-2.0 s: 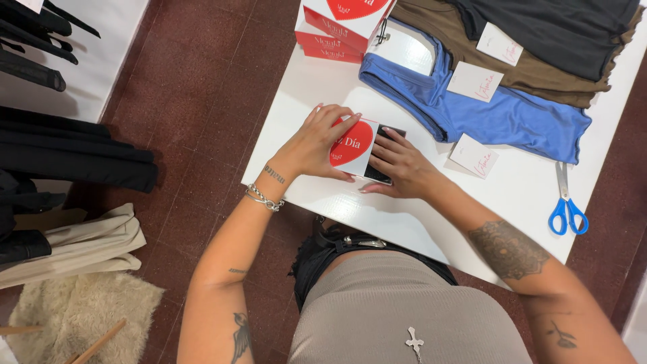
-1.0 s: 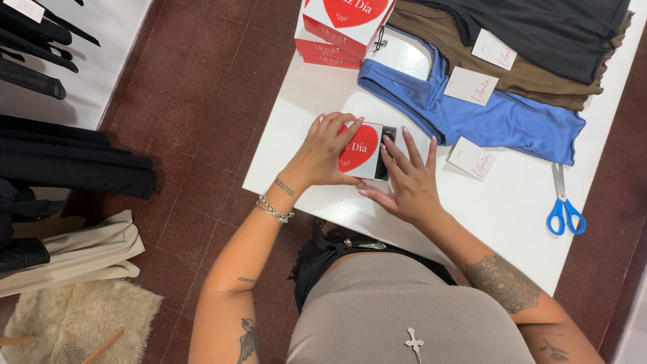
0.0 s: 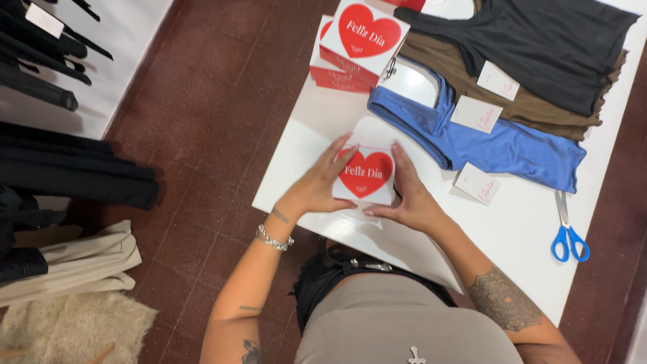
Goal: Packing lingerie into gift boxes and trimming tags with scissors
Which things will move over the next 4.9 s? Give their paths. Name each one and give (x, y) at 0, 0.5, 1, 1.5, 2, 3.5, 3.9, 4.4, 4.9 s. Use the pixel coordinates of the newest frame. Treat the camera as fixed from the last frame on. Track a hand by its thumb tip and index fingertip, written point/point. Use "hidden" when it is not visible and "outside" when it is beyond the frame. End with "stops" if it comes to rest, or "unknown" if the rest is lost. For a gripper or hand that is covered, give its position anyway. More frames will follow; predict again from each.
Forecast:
red and white heart gift box: (365, 174) outside outside stops
heart-printed gift box sleeve: (363, 38) (363, 38) (363, 38) (361, 116) (383, 192) (327, 159) stops
white box drawer with cord pull: hidden hidden hidden hidden hidden (455, 231) (446, 229) (412, 225) (413, 218)
black lace thong: hidden hidden hidden hidden hidden (458, 236) (455, 233) (558, 243) (509, 263)
left hand: (355, 211)/(360, 145) (323, 146)/(309, 104) (301, 98)/(292, 77) (357, 145)/(357, 68) (365, 212)/(406, 161) (405, 225)/(413, 181) (435, 252)/(442, 206) (385, 238)/(408, 198) (510, 267)/(532, 238)
right hand: (368, 216)/(395, 144) outside outside (365, 150)/(392, 75) (417, 200)/(412, 211) (495, 247)/(502, 243) (457, 230)/(473, 218) (575, 235)/(600, 232) (518, 257)/(529, 239)

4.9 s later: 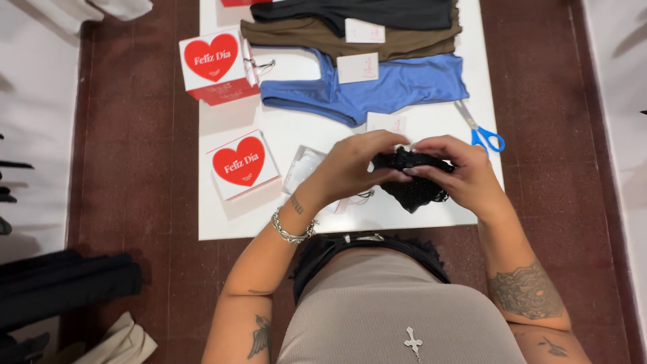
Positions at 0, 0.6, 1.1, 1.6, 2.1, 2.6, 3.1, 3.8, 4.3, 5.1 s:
black lace thong: (409, 177) (432, 180) (419, 150) (443, 136) (458, 123) (421, 164) (430, 166) (424, 161) (419, 155) (424, 155)
blue-handled scissors: (478, 129) (478, 129) (478, 129) (478, 129) (478, 129) (478, 129) (478, 129) (487, 144) (438, 182) (417, 189)
left hand: (405, 180)/(407, 147) (404, 169)/(401, 162) (381, 137)/(380, 127) (334, 127)/(302, 117) (353, 108)/(325, 106) (352, 198)/(346, 170) (382, 182)/(373, 179) (382, 164)/(373, 172) (383, 176)/(365, 167) (380, 168)/(371, 165)
right hand: (417, 169)/(417, 149) (497, 190)/(487, 176) (560, 157)/(563, 144) (628, 131)/(635, 138) (602, 137)/(620, 134) (502, 226)/(506, 205) (505, 146)/(510, 133) (491, 162)/(494, 141) (456, 202)/(448, 177) (427, 204)/(429, 185)

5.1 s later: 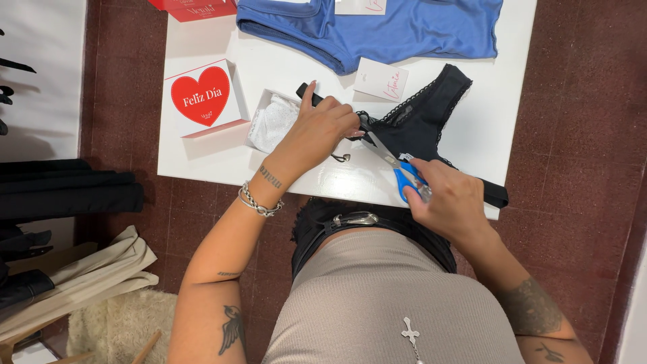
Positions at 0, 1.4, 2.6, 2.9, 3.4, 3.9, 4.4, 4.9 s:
black lace thong: (420, 126) (413, 131) (403, 152) (404, 148) (401, 149) (395, 163) (405, 138) (405, 141)
blue-handled scissors: (399, 166) (485, 124) (470, 125) stops
left hand: (360, 133)/(352, 128) (194, 146)/(125, 119) (374, 190)/(384, 152) (377, 198)/(392, 164) (354, 173)/(347, 164) (315, 137)/(324, 130) (284, 72)/(292, 63) (306, 114)/(291, 109)
right hand: (404, 185)/(412, 164) (491, 145)/(504, 142) (410, 147)/(416, 139) (455, 132)/(461, 132) (447, 190)/(452, 180) (535, 186)/(528, 185) (540, 184)/(520, 195) (513, 209)/(516, 206)

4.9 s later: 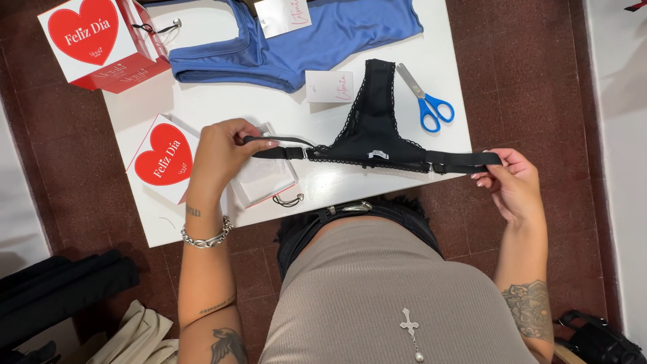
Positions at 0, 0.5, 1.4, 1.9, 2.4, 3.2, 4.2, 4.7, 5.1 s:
black lace thong: (372, 133) (371, 137) (364, 133) (379, 121) (369, 129) (365, 143) (365, 165) (361, 157) (317, 142)
left hand: (275, 143)/(260, 143) (262, 144)/(263, 136) (334, 161)/(336, 147) (388, 147)/(385, 133) (368, 167)/(380, 155) (358, 184)/(365, 182) (340, 193)/(348, 173) (346, 175)/(348, 170) (249, 171)/(241, 152)
right hand: (486, 159)/(488, 156) (488, 184)/(499, 172) (369, 168)/(371, 151) (375, 168)/(379, 159) (376, 166)/(381, 169) (414, 88)/(428, 98) (362, 204)/(358, 171) (373, 174)/(357, 161) (322, 175)/(310, 142)

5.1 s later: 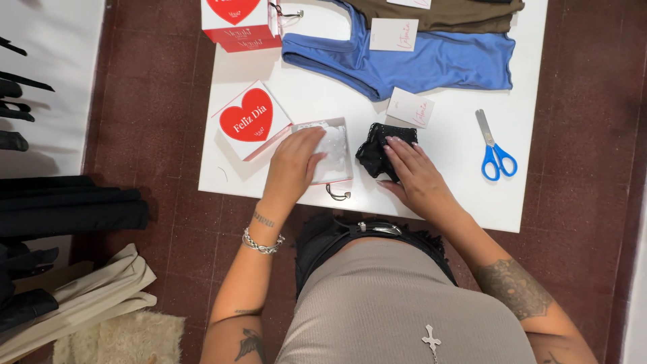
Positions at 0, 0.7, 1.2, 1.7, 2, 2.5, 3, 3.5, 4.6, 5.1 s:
white box drawer with cord pull: (323, 152) (327, 155) (343, 151) stops
black lace thong: (386, 150) (356, 80) (375, 82) stops
white lace thong: (329, 145) (325, 133) (405, 143) (501, 190) (501, 198) (497, 131) (489, 115) (471, 142) (450, 165) (458, 153)
left hand: (323, 152)/(325, 132) (321, 144)/(310, 129) (392, 128)/(375, 126) (449, 161)/(419, 146) (457, 143)/(431, 124) (400, 108)/(362, 73) (369, 49)/(365, 53) (366, 111)/(355, 79) (425, 186)/(430, 159) (418, 188)/(420, 161)
right hand: (381, 180)/(385, 146) (365, 107)/(359, 75) (436, 143)/(441, 143) (600, 211)/(591, 221) (606, 229)/(620, 218) outside outside (632, 182)/(629, 203) (472, 128)/(491, 117) (494, 106)/(507, 101)

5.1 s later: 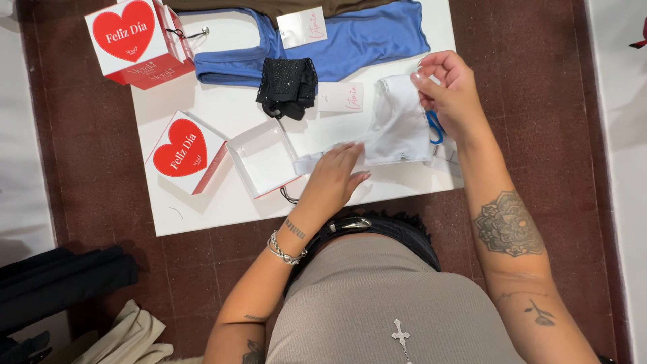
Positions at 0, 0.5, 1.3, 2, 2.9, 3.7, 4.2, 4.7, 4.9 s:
white lace thong: (396, 128) (387, 132) (389, 139) (400, 148) (409, 163) (393, 132) (394, 147) (399, 149) (399, 141)
left hand: (368, 173)/(362, 147) (359, 165)/(358, 142) (359, 134)/(378, 115) (354, 178)/(352, 162) (275, 87)/(263, 74) (298, 145)/(288, 137) (291, 165)/(306, 163) (368, 184)/(373, 164) (399, 171)/(409, 160)
right hand: (413, 75)/(423, 66) (401, 168)/(402, 132) (400, 158)/(397, 151) (458, 170)/(450, 149) (609, 174)/(632, 133) (497, 181)/(505, 170) (501, 195)/(510, 189) (466, 179)/(459, 166) (411, 162)/(398, 145)

